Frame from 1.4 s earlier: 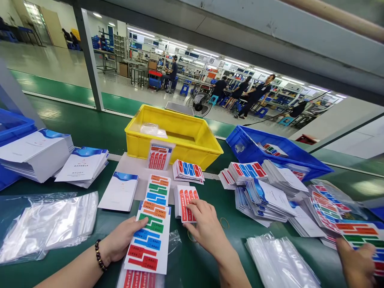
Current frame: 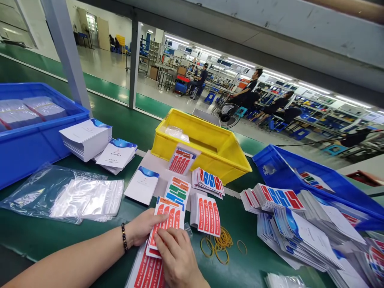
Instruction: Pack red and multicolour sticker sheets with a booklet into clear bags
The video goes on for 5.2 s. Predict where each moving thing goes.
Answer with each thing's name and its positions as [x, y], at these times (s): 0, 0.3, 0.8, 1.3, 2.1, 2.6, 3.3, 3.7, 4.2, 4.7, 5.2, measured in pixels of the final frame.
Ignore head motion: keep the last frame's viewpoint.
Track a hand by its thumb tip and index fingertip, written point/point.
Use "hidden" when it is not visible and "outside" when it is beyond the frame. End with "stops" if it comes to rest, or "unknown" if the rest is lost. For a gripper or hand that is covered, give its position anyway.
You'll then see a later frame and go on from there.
multicolour sticker sheet: [163, 225] [167, 228] [170, 234] hidden hidden hidden hidden hidden hidden hidden hidden
red sticker sheet: [166, 226] [167, 233] [169, 241] [191, 218] [179, 236] [154, 265] [158, 265] [153, 265] [147, 264] [152, 266] [152, 266]
clear plastic bag: [144, 267] [144, 267] [144, 267] [161, 262] [157, 264] [153, 261] [158, 260] [153, 261] [152, 256] [153, 253] [153, 253]
left hand: [171, 216]/[177, 218] [172, 220]/[177, 220] [176, 233]/[180, 232] [171, 247]/[175, 257] [170, 241]/[171, 246] [171, 225]/[171, 227] [168, 225]/[165, 229] [169, 228]/[166, 233] [155, 199]/[161, 201] [113, 194]/[107, 203] [122, 206]/[118, 215]
right hand: [164, 251]/[152, 235] [187, 225]/[183, 225] [186, 224]/[189, 218] [212, 215]/[212, 213] [193, 223]/[193, 213] [176, 242]/[171, 240] [176, 227]/[177, 234] [171, 226]/[169, 235] [135, 287]/[137, 236] [141, 269]/[148, 227] [159, 248]/[152, 242]

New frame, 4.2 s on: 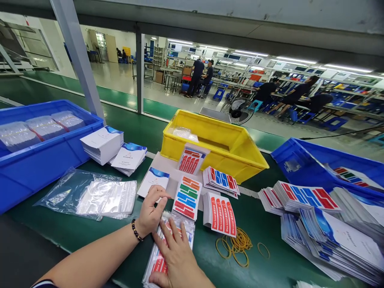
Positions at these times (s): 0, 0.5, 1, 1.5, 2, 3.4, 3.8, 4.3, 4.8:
clear plastic bag: hidden [116, 200] [115, 203] [169, 247] [170, 252] [157, 261] [152, 259] [175, 256] [175, 256]
white and blue booklet: [154, 181] [154, 181] [154, 181] [154, 181] [154, 181] [150, 184] [149, 185] [164, 192] [178, 229]
multicolour sticker sheet: [187, 198] [187, 198] [187, 198] [187, 198] [187, 198] [187, 198] [187, 198] [187, 198] [188, 188]
left hand: [166, 197]/[172, 199] [127, 193]/[123, 201] [136, 204]/[133, 212] [189, 217]/[180, 228] [184, 226]/[173, 233] [172, 270]/[169, 270] [179, 253]/[175, 259] [158, 193]/[182, 205] [177, 232]/[187, 221]
right hand: [152, 280]/[151, 232] [156, 263]/[161, 223] [172, 243]/[165, 238] [188, 229]/[179, 218] [184, 226]/[183, 239] [154, 204]/[151, 191] [155, 198]/[156, 186] [184, 204]/[173, 197] [197, 189]/[197, 181]

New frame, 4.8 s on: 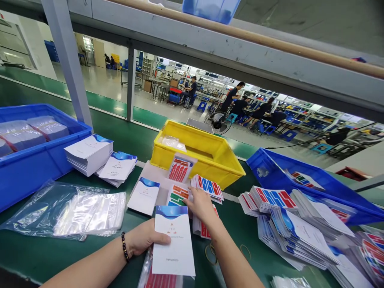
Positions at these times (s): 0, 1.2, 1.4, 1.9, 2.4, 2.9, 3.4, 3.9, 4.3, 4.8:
clear plastic bag: [165, 278] [165, 278] [165, 278] [165, 278] [165, 278] [165, 278] [165, 278] [165, 278] [165, 278] [168, 265]
multicolour sticker sheet: [178, 197] [170, 238] [170, 236] [170, 237] [169, 235] [168, 225] [168, 227] [172, 235] [173, 238] hidden
red sticker sheet: [208, 223] [208, 219] [209, 219] [209, 220] [209, 219] [167, 226] [168, 229] [172, 240] [172, 243] [193, 219]
left hand: [171, 244]/[180, 231] [175, 223]/[176, 231] [175, 223]/[176, 230] [175, 222]/[176, 229] [174, 222]/[176, 228] [170, 212]/[177, 220] [172, 221]/[176, 224] [177, 230]/[180, 234] [178, 234]/[181, 238] [172, 252]/[173, 260]
right hand: [187, 197]/[187, 190] [210, 219]/[206, 221] [203, 228]/[211, 230] [207, 232]/[209, 230] [222, 236]/[210, 227] [174, 249]/[164, 239] [171, 251]/[164, 245] [186, 226]/[186, 233] [188, 226]/[191, 216] [211, 216]/[211, 214]

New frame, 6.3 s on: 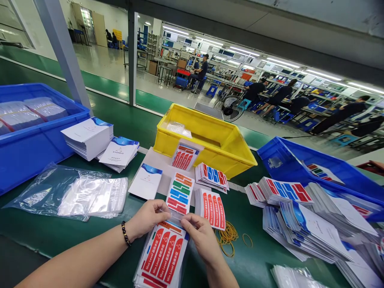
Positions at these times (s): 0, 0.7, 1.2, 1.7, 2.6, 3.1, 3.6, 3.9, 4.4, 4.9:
red sticker sheet: [164, 254] [161, 254] [161, 257] [153, 255] [160, 261] stops
clear plastic bag: hidden hidden hidden hidden [104, 199] [155, 238] [160, 248] [161, 254] [158, 250] [155, 252]
left hand: [176, 216]/[167, 216] [174, 217]/[169, 219] [172, 218]/[170, 222] [159, 195]/[165, 197] [109, 199]/[105, 206] [177, 226]/[171, 234] [177, 220]/[167, 227] [173, 226]/[165, 234] [173, 220]/[177, 216] [164, 244]/[165, 252]
right hand: [181, 220]/[180, 224] [176, 219]/[176, 225] [174, 218]/[169, 222] [145, 276]/[148, 228] [173, 240]/[169, 233] [177, 226]/[172, 210] [175, 225]/[173, 231] [185, 219]/[185, 235] [178, 225]/[174, 232] [166, 204]/[157, 203]

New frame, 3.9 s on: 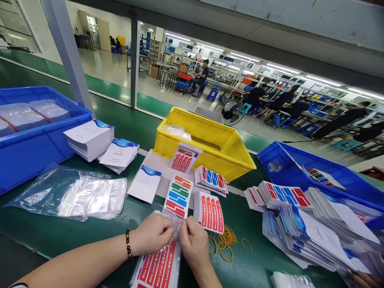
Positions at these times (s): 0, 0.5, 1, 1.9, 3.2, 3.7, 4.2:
clear plastic bag: [158, 256] [155, 252] [152, 254] [156, 261] [161, 245] [158, 250] hidden
white and blue booklet: [145, 184] [145, 184] [145, 184] [165, 217] [127, 274] stops
multicolour sticker sheet: [178, 196] [178, 196] [178, 196] [178, 196] [197, 189] [189, 232] [172, 258]
left hand: [171, 229]/[163, 236] [171, 222]/[175, 218] [162, 246]/[162, 254] [164, 213]/[172, 209] [169, 214]/[170, 235] [165, 237]/[168, 243] unknown
right hand: [184, 222]/[183, 238] [176, 228]/[172, 234] [164, 206]/[156, 205] [187, 209]/[181, 205] [214, 185]/[213, 189] [211, 216]/[211, 218] [194, 228]/[194, 236]

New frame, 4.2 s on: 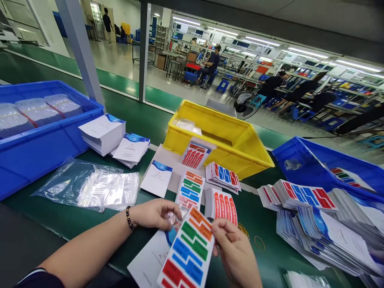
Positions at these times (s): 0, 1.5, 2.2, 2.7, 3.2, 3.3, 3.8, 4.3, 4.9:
clear plastic bag: hidden [172, 263] [159, 182] [178, 246] [192, 252] stops
multicolour sticker sheet: [188, 252] [174, 229] [244, 205] [246, 208] [180, 216] [181, 217] [181, 218] [180, 218] [181, 210]
red sticker sheet: [225, 208] [225, 208] hidden hidden [232, 207] [230, 208] [230, 209] [232, 212] [185, 214]
right hand: [211, 225]/[210, 232] [197, 209]/[201, 210] [245, 219]/[239, 210] [249, 219]/[240, 210] [220, 220]/[219, 214] [217, 219]/[223, 211] [219, 221]/[222, 215] [232, 225]/[223, 210] [180, 233]/[177, 223]

